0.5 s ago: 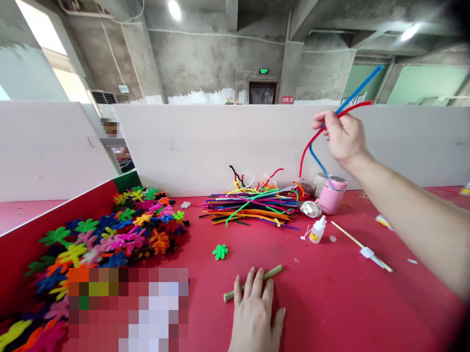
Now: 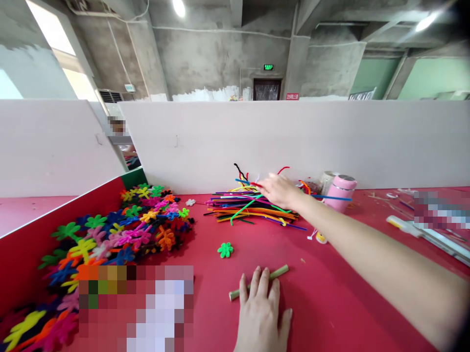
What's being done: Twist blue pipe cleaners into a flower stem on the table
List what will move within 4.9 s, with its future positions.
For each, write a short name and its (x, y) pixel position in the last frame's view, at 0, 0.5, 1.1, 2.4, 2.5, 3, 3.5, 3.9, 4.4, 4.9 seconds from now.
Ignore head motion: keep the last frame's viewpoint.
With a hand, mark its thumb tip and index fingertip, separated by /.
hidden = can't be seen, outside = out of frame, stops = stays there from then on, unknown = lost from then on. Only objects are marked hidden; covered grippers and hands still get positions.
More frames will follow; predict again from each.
blue pipe cleaner: (294, 193) (279, 216) (281, 227) (270, 207) (269, 208) (268, 204) (273, 215) (259, 282) (260, 272) (259, 271)
red pipe cleaner: (268, 189) (264, 210) (268, 222) hidden hidden hidden (273, 218) (266, 275) (268, 270) (271, 268)
right hand: (258, 188)/(258, 189) (262, 205)/(259, 201) (273, 218)/(271, 211) (272, 213)/(273, 210) (273, 215)/(273, 211) (277, 211)/(278, 207) (274, 216)/(270, 212) (271, 294)/(266, 273) (290, 274)/(286, 279) (303, 266)/(302, 273)

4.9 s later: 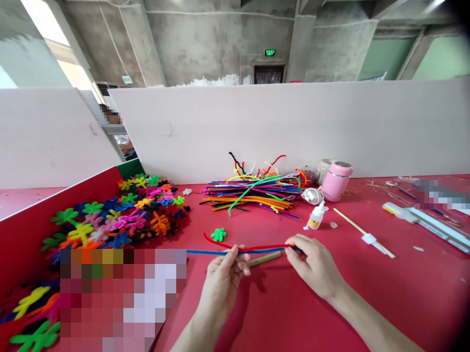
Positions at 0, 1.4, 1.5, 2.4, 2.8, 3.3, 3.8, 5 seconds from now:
blue pipe cleaner: (246, 252) (256, 269) (257, 271) (254, 263) stops
red pipe cleaner: (256, 248) (307, 219) (304, 222) (295, 226) stops
left hand: (241, 248)/(246, 251) (240, 250)/(246, 267) (240, 250)/(247, 269) (238, 248)/(246, 265) (239, 248)/(245, 265) (238, 248)/(248, 267) stops
right hand: (289, 248)/(288, 254) (309, 223)/(302, 227) (304, 224)/(299, 228) (288, 192)/(289, 189) (286, 192)/(287, 189) (285, 193)/(286, 189) (290, 185)/(290, 181) (285, 187)/(286, 183)

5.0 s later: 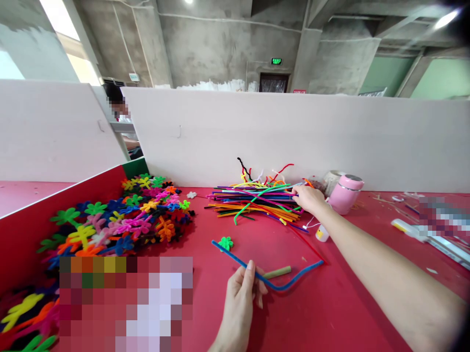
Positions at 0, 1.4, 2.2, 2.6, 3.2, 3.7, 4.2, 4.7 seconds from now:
blue pipe cleaner: (269, 284) (269, 286) (271, 241) (273, 214) (274, 219) (275, 224) outside (291, 345)
blue pipe cleaner: hidden (281, 180) (271, 184) (279, 177) (350, 125) (411, 140) (306, 347) (291, 339)
left hand: (254, 262)/(264, 286) (253, 265)/(264, 287) (268, 221)/(276, 235) (278, 192)/(278, 194) unknown
right hand: (294, 197)/(295, 193) (302, 163)/(299, 164) (288, 147)/(288, 155) (300, 141)/(298, 149) (442, 42)/(407, 61) outside (272, 232)/(268, 241) (268, 242)/(258, 246)

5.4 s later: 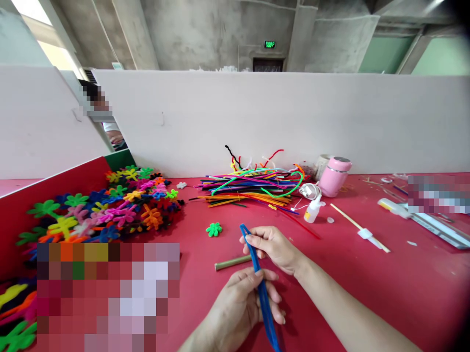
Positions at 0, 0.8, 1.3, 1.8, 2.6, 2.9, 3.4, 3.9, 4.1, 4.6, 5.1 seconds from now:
blue pipe cleaner: (262, 291) (239, 263) (243, 250) (234, 239) (240, 253) (242, 257) (243, 249) (286, 234) (287, 230) (285, 225) (295, 222)
blue pipe cleaner: (264, 291) (239, 261) (243, 249) (234, 237) (250, 255) (252, 259) (247, 247) (291, 235) (292, 233) (294, 231) (279, 235)
short bamboo stick: (241, 260) (241, 260) (241, 260) (241, 260) (289, 225) (293, 223) stops
left hand: (262, 271)/(278, 277) (222, 242)/(226, 240) (229, 249)/(235, 245) (208, 238)/(214, 237) (226, 247)/(235, 245) (229, 249)/(238, 250) (234, 250)/(243, 250) (246, 258)/(249, 259) (250, 263)/(252, 263) (252, 265)/(253, 262) (254, 267)/(257, 264)
right hand: (247, 237)/(241, 243) (239, 268)/(242, 289) (284, 240)/(285, 259) (308, 227)/(300, 242) (300, 230)/(294, 226) (302, 221)/(295, 216) (279, 248)/(274, 253) (298, 236)/(287, 231) (299, 234)/(287, 229) (298, 232)/(290, 227) (300, 228)/(293, 225)

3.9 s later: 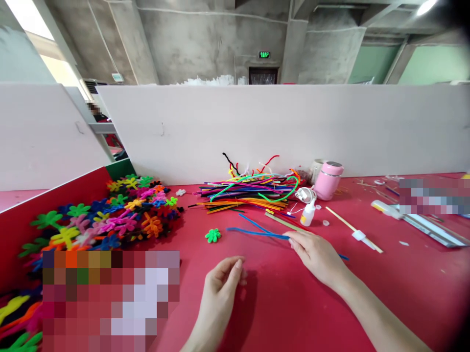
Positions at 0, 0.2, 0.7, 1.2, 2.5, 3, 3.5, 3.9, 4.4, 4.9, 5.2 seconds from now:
blue pipe cleaner: (283, 238) (284, 234) (282, 229) (291, 226) (280, 238) (256, 224) (264, 227) (283, 218) (282, 214) (288, 221) (296, 232)
blue pipe cleaner: (286, 239) (288, 237) (290, 235) (275, 238) stops
left hand: (244, 262)/(247, 264) (248, 267)/(250, 267) (250, 270)/(251, 267) (252, 271)/(255, 269) (275, 290)/(283, 305) (259, 277)/(264, 290) (271, 292)/(277, 315) (262, 281)/(275, 300) (262, 281)/(263, 299) (252, 289)/(254, 308) (255, 290)/(256, 311)
right hand: (294, 240)/(283, 236) (295, 237)/(283, 233) (294, 236)/(287, 231) (296, 232)/(290, 229) (286, 248)/(282, 246) (263, 274)/(258, 281) (259, 279)/(257, 295) (266, 263)/(263, 272) (264, 269)/(255, 261) (257, 279)/(247, 273) (262, 285)/(252, 277)

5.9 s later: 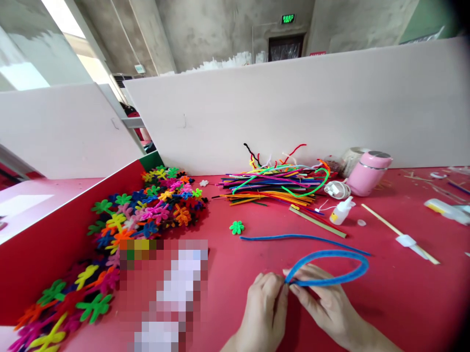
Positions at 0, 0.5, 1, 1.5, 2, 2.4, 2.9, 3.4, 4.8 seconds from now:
blue pipe cleaner: (352, 256) (346, 255) (285, 205) (287, 197) (284, 201) (283, 201) (280, 199) (304, 203) (318, 209)
left hand: (284, 290)/(294, 302) (282, 284)/(288, 294) (285, 271)/(291, 288) (296, 261)/(302, 273) (286, 260)/(295, 276) (287, 262)/(295, 279) (288, 265)/(287, 288) unknown
right hand: (294, 289)/(284, 283) (292, 282)/(281, 275) (294, 268)/(294, 279) (298, 245)/(300, 259) (293, 254)/(295, 268) (292, 254)/(295, 269) (289, 257)/(294, 272) (289, 255)/(294, 263) (323, 205)/(330, 190)

